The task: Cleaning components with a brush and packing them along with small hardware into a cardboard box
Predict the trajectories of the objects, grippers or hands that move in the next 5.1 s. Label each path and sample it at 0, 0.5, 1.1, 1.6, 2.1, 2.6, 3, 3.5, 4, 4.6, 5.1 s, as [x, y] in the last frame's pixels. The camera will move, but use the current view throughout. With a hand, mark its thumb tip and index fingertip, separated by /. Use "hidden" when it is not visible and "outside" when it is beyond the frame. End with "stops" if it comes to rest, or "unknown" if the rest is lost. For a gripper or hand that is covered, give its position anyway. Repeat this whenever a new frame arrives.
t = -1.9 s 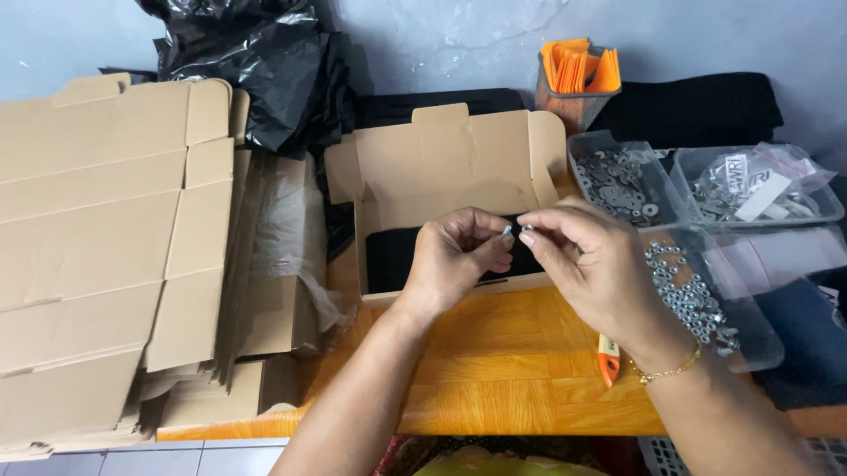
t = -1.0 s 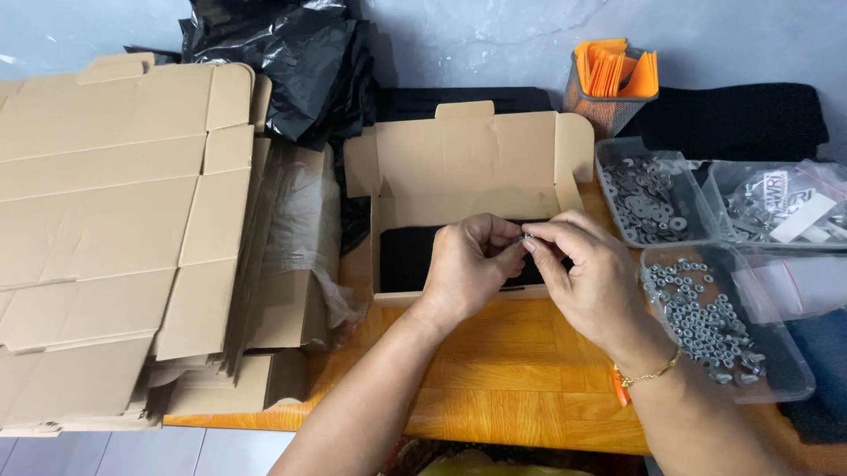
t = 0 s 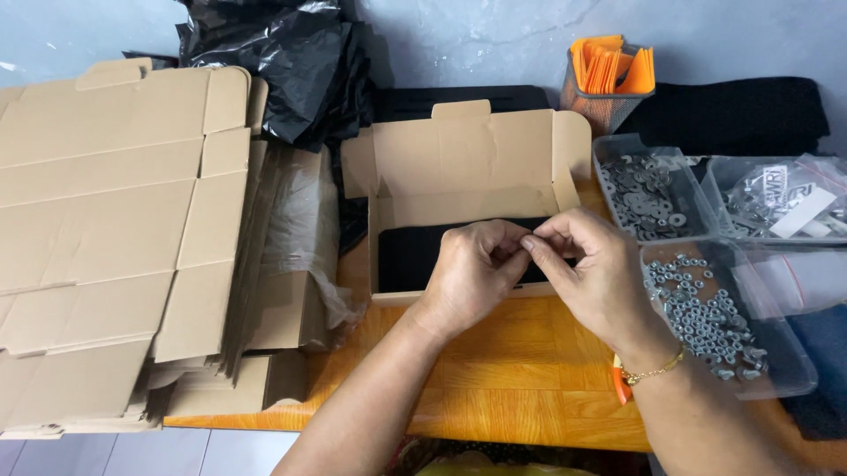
left hand: [529, 248]/[529, 242] [530, 254]/[528, 240] [522, 249]/[520, 239] [517, 246]/[514, 233] [520, 248]/[514, 237] [527, 253]/[522, 242] stops
right hand: [521, 238]/[531, 233] [527, 243]/[536, 238] [531, 237]/[541, 250] [532, 232]/[524, 221] [528, 240]/[520, 225] [530, 240]/[535, 239] [532, 236]/[537, 243] [531, 233]/[538, 234] [529, 241]/[531, 233] [527, 235]/[539, 242] [524, 245]/[530, 237]

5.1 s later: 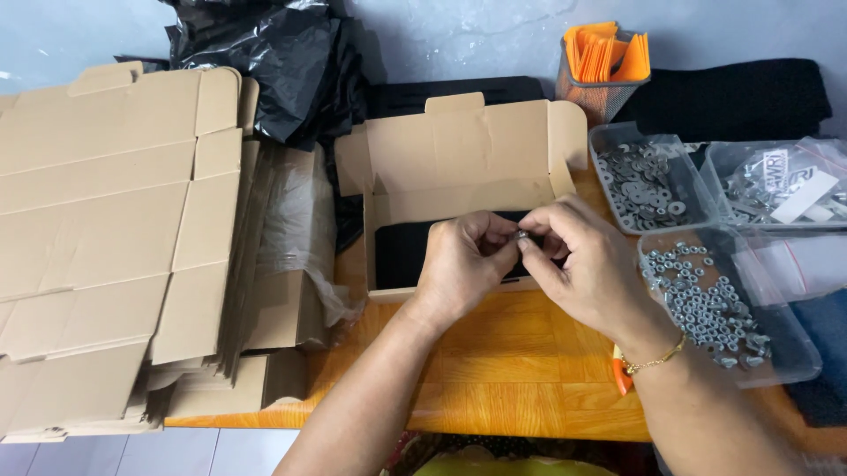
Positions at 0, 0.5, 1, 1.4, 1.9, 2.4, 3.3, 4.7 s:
right hand: [518, 237]/[524, 229] [521, 236]/[527, 232] [521, 232]/[532, 237] [518, 235]/[529, 234] [522, 233]/[533, 235] [522, 231]/[534, 236] [521, 232]/[527, 228] [514, 233]/[535, 251]

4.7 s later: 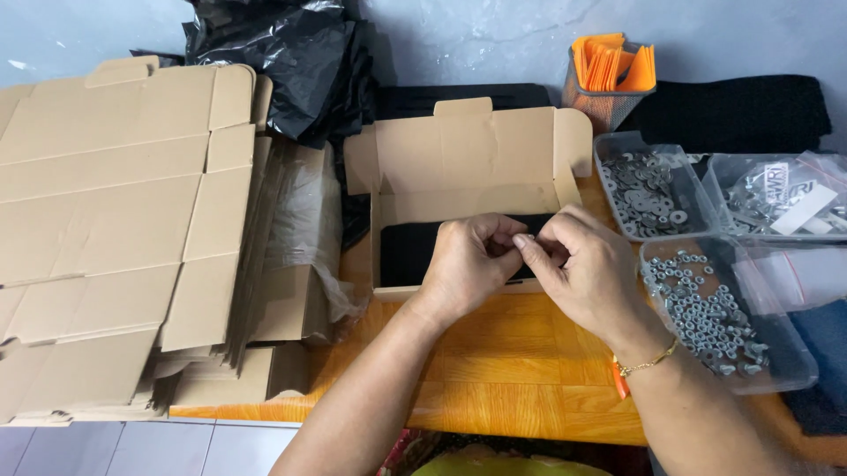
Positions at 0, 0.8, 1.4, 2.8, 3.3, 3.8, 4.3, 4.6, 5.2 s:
right hand: [521, 235]/[541, 253] [524, 230]/[547, 246] [529, 231]/[543, 228] [527, 237]/[539, 244] [525, 239]/[541, 247] [527, 240]/[535, 238] stops

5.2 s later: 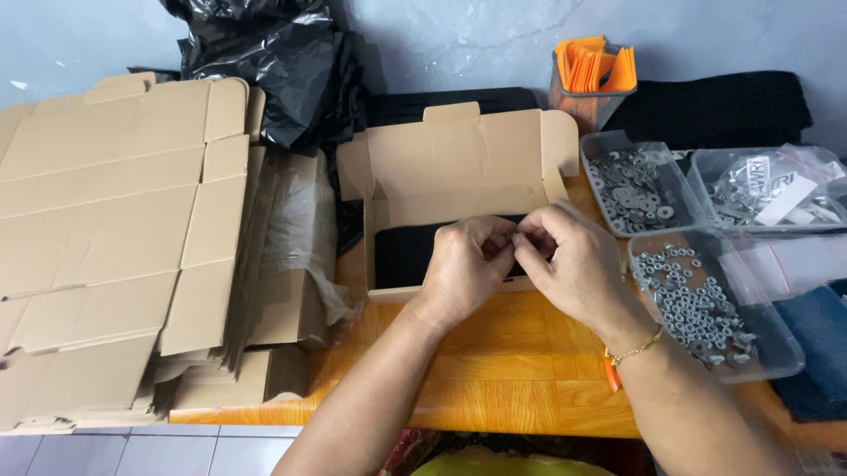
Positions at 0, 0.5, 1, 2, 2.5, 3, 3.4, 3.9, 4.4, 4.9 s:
left hand: [515, 244]/[515, 232] [514, 240]/[514, 229] [512, 237]/[513, 231] [514, 243]/[517, 228] [516, 246]/[516, 232] [516, 239]/[516, 228] [516, 242]/[514, 231] [519, 249]/[516, 232] [510, 235]/[518, 235] [514, 226]/[517, 244]
right hand: [515, 235]/[523, 233] [512, 234]/[522, 228] [508, 233]/[527, 239] [515, 236]/[521, 232] [516, 236]/[521, 232] [511, 233]/[521, 229] [512, 232]/[523, 235] [515, 231]/[530, 247] [521, 222]/[535, 248] [520, 222]/[537, 246]

